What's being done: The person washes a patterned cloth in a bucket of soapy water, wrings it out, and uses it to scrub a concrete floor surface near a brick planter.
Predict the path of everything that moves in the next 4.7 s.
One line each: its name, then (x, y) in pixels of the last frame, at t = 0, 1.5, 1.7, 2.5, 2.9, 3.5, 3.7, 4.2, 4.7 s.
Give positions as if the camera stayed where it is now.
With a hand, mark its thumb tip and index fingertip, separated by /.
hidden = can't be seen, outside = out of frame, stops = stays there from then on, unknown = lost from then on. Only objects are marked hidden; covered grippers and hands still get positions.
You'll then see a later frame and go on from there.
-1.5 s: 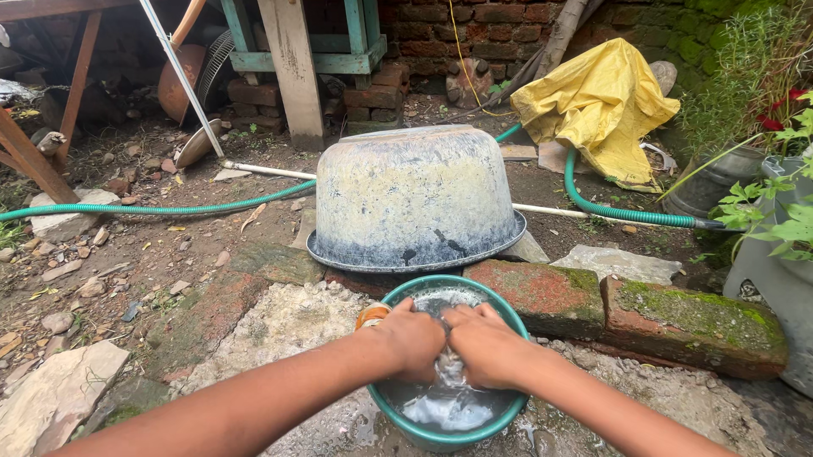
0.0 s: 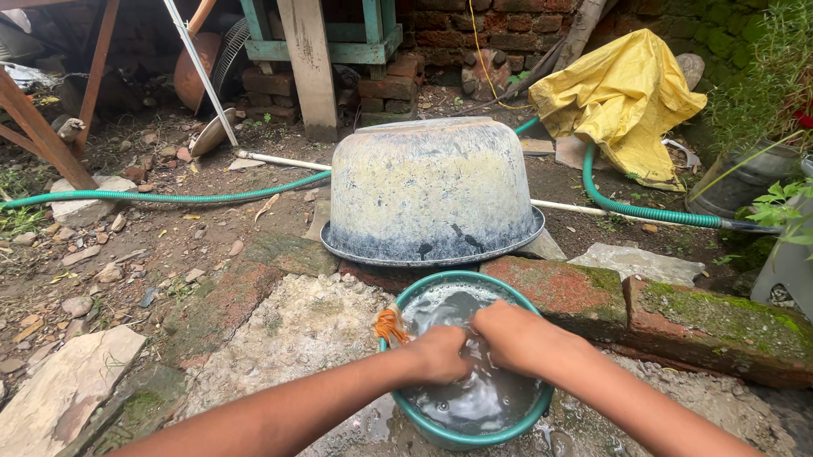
orange and beige patterned cloth: (438, 340) (483, 333) (492, 308) (514, 282) (486, 304) (511, 283) (482, 286) (477, 277) (474, 332)
left hand: (469, 371)/(462, 353) (481, 383)/(483, 333) (502, 378)/(503, 358) (527, 258)/(531, 226) (459, 306)/(452, 260) (497, 301)/(496, 268) (472, 285)/(463, 259) (479, 288)/(488, 236) (464, 383)/(472, 294)
right hand: (500, 350)/(487, 337) (495, 323)/(473, 320) (520, 265)/(492, 262) (507, 377)/(494, 319) (527, 323)/(509, 303) (543, 282)/(528, 258) (504, 311)/(517, 268) (477, 324)/(456, 272) (474, 370)/(483, 342)

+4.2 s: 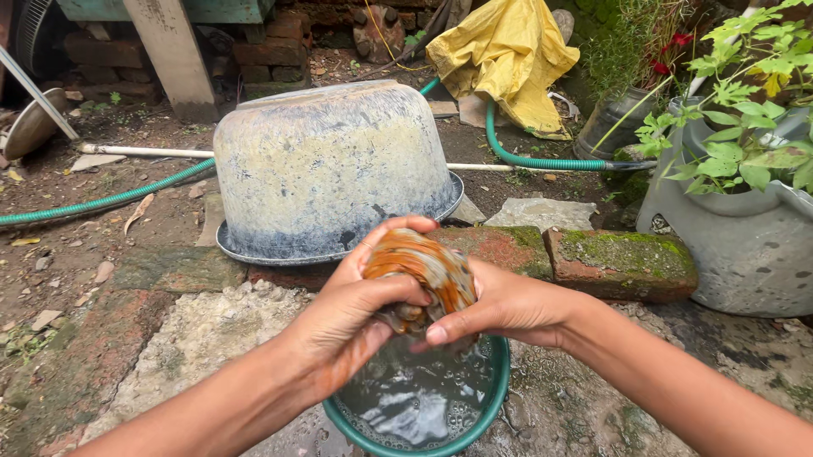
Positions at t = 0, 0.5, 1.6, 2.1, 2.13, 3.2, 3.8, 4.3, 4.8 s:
orange and beige patterned cloth: (419, 279) (421, 335) (420, 308) (431, 318) (431, 321) (424, 371) (611, 265) outside outside
left hand: (424, 294)/(425, 228) (420, 399)/(413, 292) (418, 351)/(404, 321) (401, 344)/(388, 324) (401, 347)/(386, 328) (448, 405)/(423, 402) (586, 286)/(577, 230) outside outside
right hand: (428, 338)/(392, 273) (427, 377)/(432, 341) (447, 322)/(443, 297) (441, 339)/(443, 304) (440, 338)/(439, 300) (426, 327)/(414, 313) (625, 308)/(648, 253) outside outside

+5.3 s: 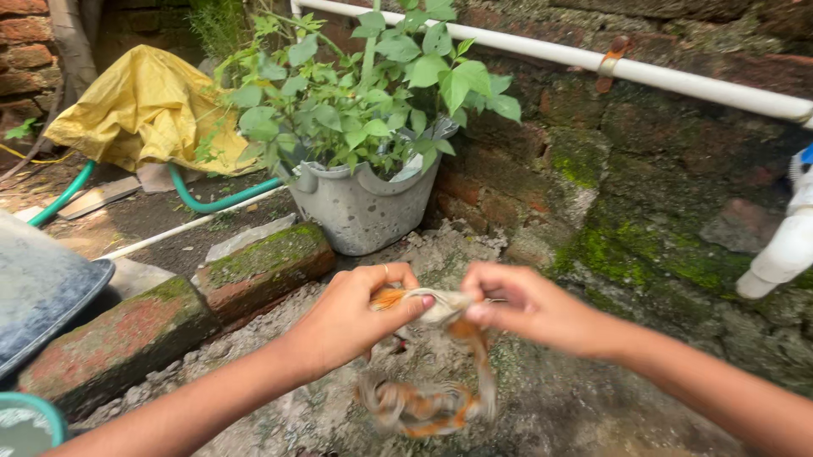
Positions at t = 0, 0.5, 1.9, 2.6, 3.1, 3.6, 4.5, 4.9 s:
orange and beige patterned cloth: (432, 355) (438, 309) (441, 306) (458, 331) (376, 359) (434, 333) (418, 435) outside
left hand: (425, 307)/(413, 312) (402, 271)/(404, 272) (345, 257)/(329, 241) (461, 281)/(450, 254) (389, 250)/(368, 264) (352, 311)/(363, 294) (352, 415)/(355, 372) (348, 431)/(364, 390)
right hand: (466, 310)/(473, 310) (470, 310)/(463, 288) (495, 256)/(478, 257) (450, 282)/(454, 275) (482, 363)/(487, 357) (487, 267)/(487, 283) (401, 441)/(417, 376) outside

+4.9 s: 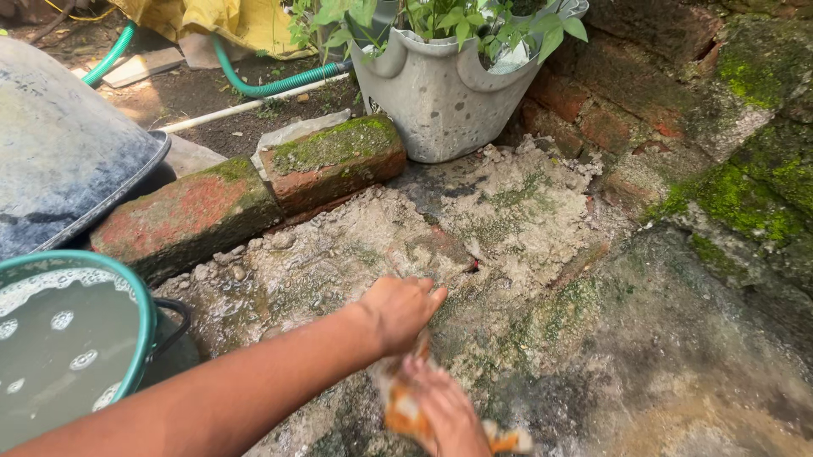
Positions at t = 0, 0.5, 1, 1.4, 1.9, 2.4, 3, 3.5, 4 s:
orange and beige patterned cloth: (413, 404) (535, 281) (498, 306) (523, 215) (551, 188) (468, 224) (434, 203) (586, 202) (585, 276)
left hand: (415, 329)/(433, 292) (390, 332)/(426, 286) (411, 304)/(440, 262) (432, 297)/(429, 221) (410, 253)/(449, 224) (415, 249)/(425, 219) (417, 253)/(420, 226) (432, 302)/(440, 218) (499, 287)/(502, 223)
right hand: (414, 400)/(403, 370) (551, 294)/(545, 262) (523, 300)/(501, 285) (534, 230)/(522, 231) (569, 177)/(556, 180) (487, 239)/(470, 235) (463, 223)/(443, 210) (584, 226)/(579, 217) (612, 294)/(593, 280)

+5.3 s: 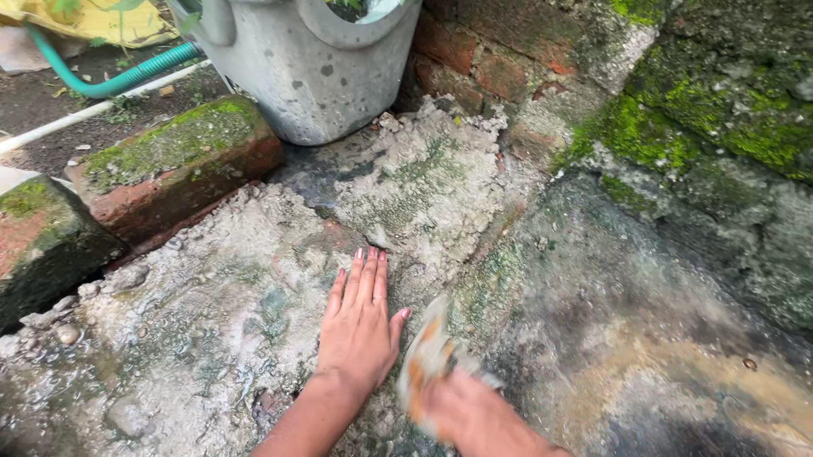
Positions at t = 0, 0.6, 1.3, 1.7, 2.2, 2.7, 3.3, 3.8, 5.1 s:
orange and beige patterned cloth: (432, 366) (587, 217) (522, 243) (357, 359) (362, 282) (308, 315) (227, 423) (267, 297) (334, 400)
left hand: (408, 307)/(379, 251) (416, 310)/(390, 255) (380, 313)/(353, 264) (326, 332)/(304, 275) (328, 352)/(314, 281) (194, 381)/(177, 304) (192, 400)/(174, 320) (156, 401)/(133, 322) outside/(183, 398)
right hand: (450, 413)/(420, 388) (598, 251)/(592, 233) (547, 263)/(536, 249) (329, 415)/(317, 385) (397, 293)/(370, 262) (320, 355)/(295, 327) outside/(213, 433) (257, 324)/(242, 311) (317, 423)/(334, 394)

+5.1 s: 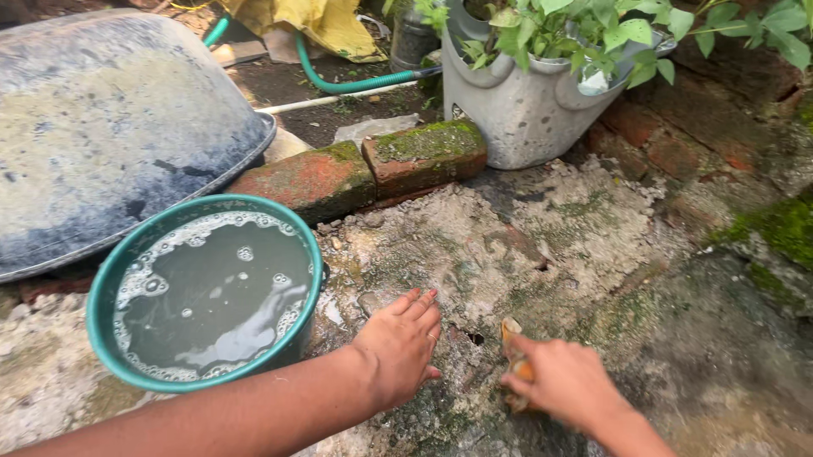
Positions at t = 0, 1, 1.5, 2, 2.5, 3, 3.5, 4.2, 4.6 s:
orange and beige patterned cloth: (516, 366) (520, 389) (517, 389) (511, 382) (504, 313) (235, 198) (240, 303) stops
green plastic bucket: (207, 292) (207, 292) (207, 292) (207, 292) (207, 292) (207, 292) (207, 292) (244, 288) (353, 305)
left hand: (436, 376)/(429, 320) (432, 370)/(422, 320) (431, 371)/(423, 322) (428, 368)/(419, 321) (446, 324)/(422, 298) (173, 189)/(150, 183) (213, 376)/(154, 290) (177, 387)/(136, 362) (289, 398)/(253, 368)
right hand: (507, 375)/(516, 361) (508, 380)/(495, 333) (498, 386)/(489, 343) (487, 388)/(479, 346) (471, 275)/(479, 278) (209, 175)/(197, 119) (239, 285)/(232, 237) (318, 248)/(304, 233) (415, 260)/(395, 250)

